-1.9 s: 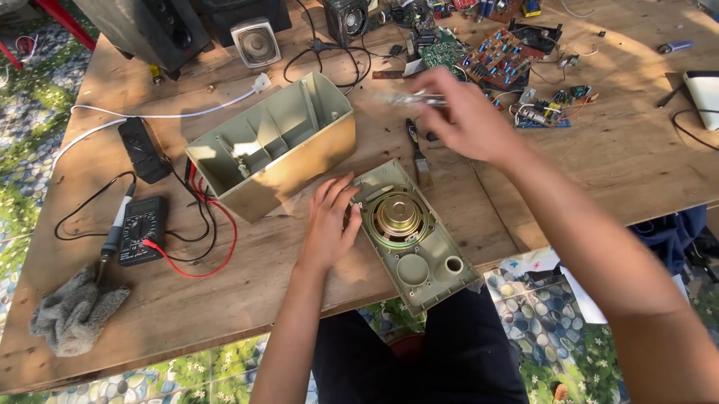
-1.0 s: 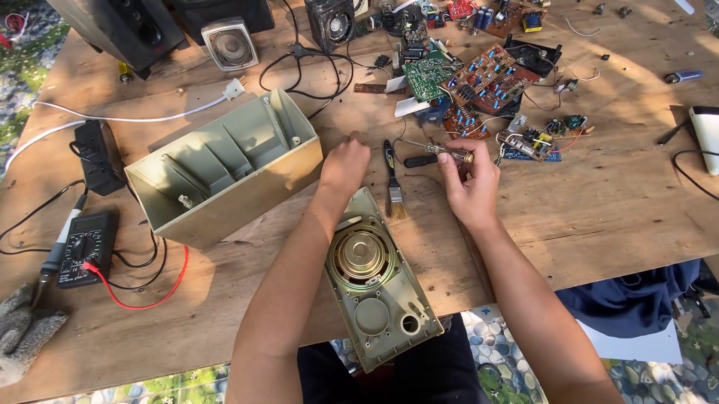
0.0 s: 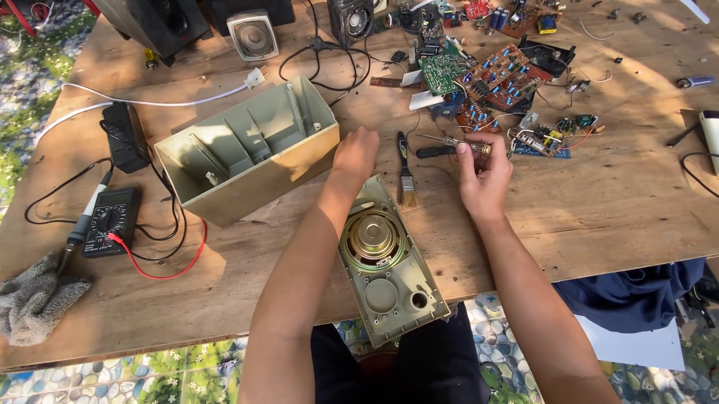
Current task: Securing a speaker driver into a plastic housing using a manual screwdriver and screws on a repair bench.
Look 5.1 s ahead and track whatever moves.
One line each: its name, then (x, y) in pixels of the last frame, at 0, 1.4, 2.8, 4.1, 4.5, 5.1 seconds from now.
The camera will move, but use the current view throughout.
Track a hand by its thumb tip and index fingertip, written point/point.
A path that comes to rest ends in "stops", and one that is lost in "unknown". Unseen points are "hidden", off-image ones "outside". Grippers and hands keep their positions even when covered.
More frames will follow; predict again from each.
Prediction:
left hand: (361, 154)/(366, 155) (351, 274)/(351, 276) (332, 272)/(337, 276) (347, 274)/(345, 278) (348, 274)/(346, 277) (352, 270)/(350, 272)
right hand: (465, 142)/(468, 137) (466, 148)/(467, 144) (368, 284)/(358, 222) (357, 248)/(362, 220) stops

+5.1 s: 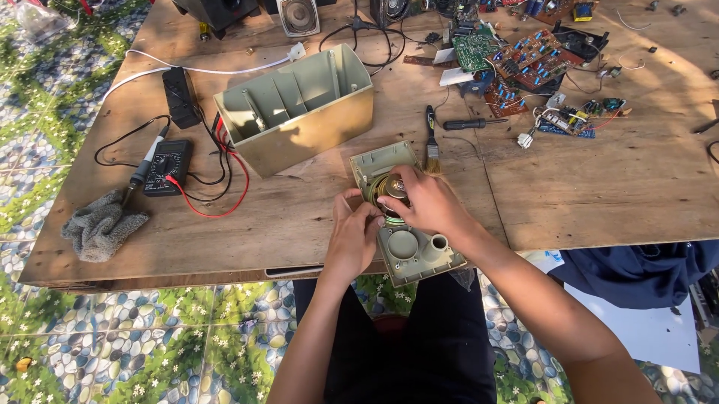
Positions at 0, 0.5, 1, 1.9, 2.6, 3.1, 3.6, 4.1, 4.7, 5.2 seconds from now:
clear-handled screwdriver: hidden hidden (426, 165) (433, 192) (425, 205) hidden hidden hidden hidden hidden
right hand: (388, 201)/(395, 176) (388, 202)/(395, 175) (409, 166)/(417, 154) (419, 193)/(414, 191) (418, 208)/(415, 205) (410, 225)/(409, 220) (412, 218)/(412, 220) (399, 224)/(409, 222) (399, 228)/(399, 218) (409, 225)/(406, 213)

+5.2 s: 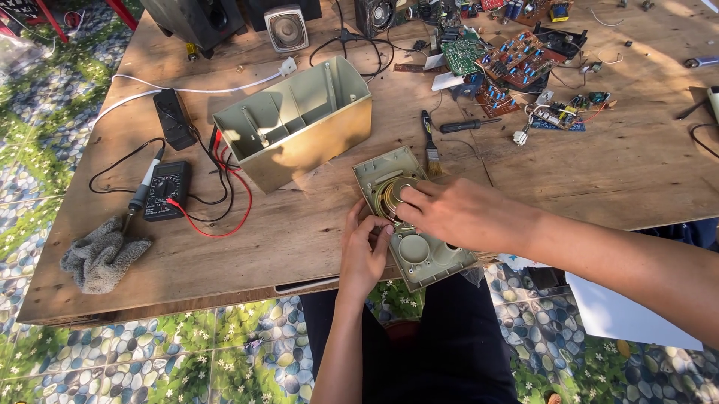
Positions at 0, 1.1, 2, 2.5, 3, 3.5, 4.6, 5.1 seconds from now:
left hand: (386, 226)/(390, 226) (385, 226)/(390, 227) (383, 229)/(390, 226) (384, 229)/(391, 227) (384, 227)/(393, 227) (384, 228)/(392, 227) (405, 242)/(390, 199) (402, 242)/(391, 201)

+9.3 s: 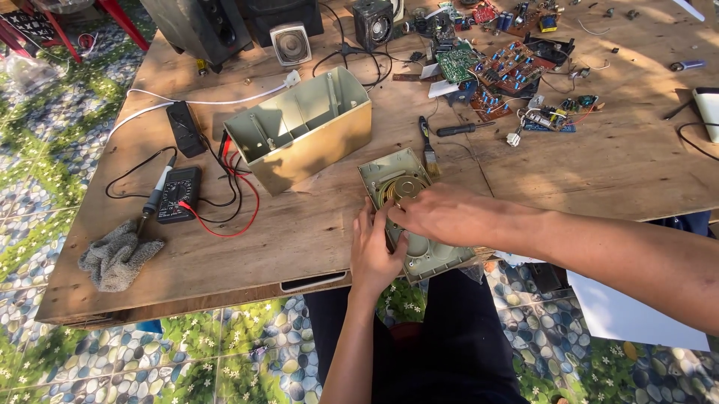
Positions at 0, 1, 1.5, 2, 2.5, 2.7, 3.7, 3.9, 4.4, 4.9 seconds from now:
right hand: (415, 223)/(414, 223) (408, 217)/(418, 209) (411, 216)/(403, 216) (414, 221)/(429, 208) (408, 222)/(410, 222) (402, 218)/(414, 213) (405, 216)/(418, 211) (416, 219)/(415, 211) (402, 216)/(422, 208) (406, 229)/(409, 216)

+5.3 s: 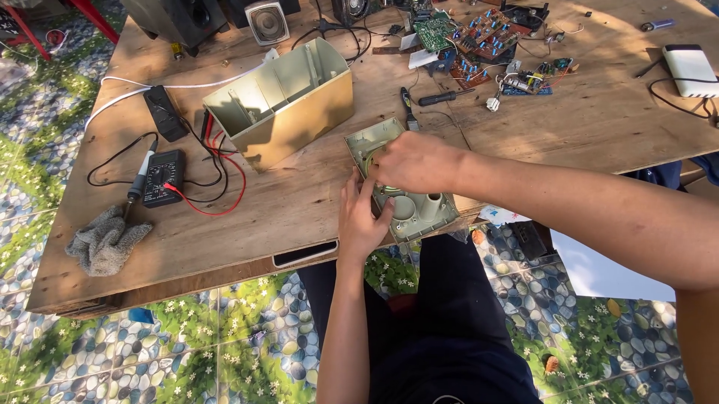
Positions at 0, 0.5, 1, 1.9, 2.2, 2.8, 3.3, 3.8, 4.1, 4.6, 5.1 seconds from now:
right hand: (387, 184)/(391, 175) (393, 180)/(389, 171) (392, 176)/(394, 177) (396, 174)/(388, 174) (381, 171)/(401, 162) (391, 181)/(398, 183) (395, 177)/(386, 167) (388, 177)/(397, 167) (387, 180)/(390, 166) (384, 188)/(404, 174) (384, 175)/(408, 177)

